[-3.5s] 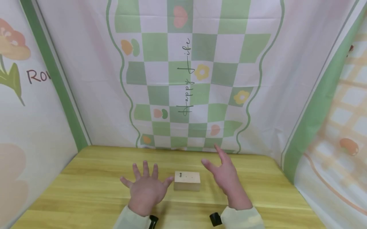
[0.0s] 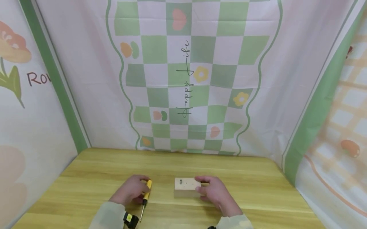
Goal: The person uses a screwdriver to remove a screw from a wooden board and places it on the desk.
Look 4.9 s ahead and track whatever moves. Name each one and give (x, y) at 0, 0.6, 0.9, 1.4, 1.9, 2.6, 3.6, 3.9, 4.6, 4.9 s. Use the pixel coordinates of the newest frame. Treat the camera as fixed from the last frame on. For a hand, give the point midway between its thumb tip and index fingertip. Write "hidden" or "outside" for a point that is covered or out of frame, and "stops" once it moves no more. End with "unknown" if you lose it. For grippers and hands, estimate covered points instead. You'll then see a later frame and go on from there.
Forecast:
yellow-handled screwdriver: (146, 198) (153, 175) (154, 160) (166, 164) (170, 167) (174, 168) (176, 169) stops
left hand: (157, 186) (157, 162) (155, 151) (168, 155) (173, 158) (181, 159) (185, 160) (185, 158) (180, 155) (185, 158)

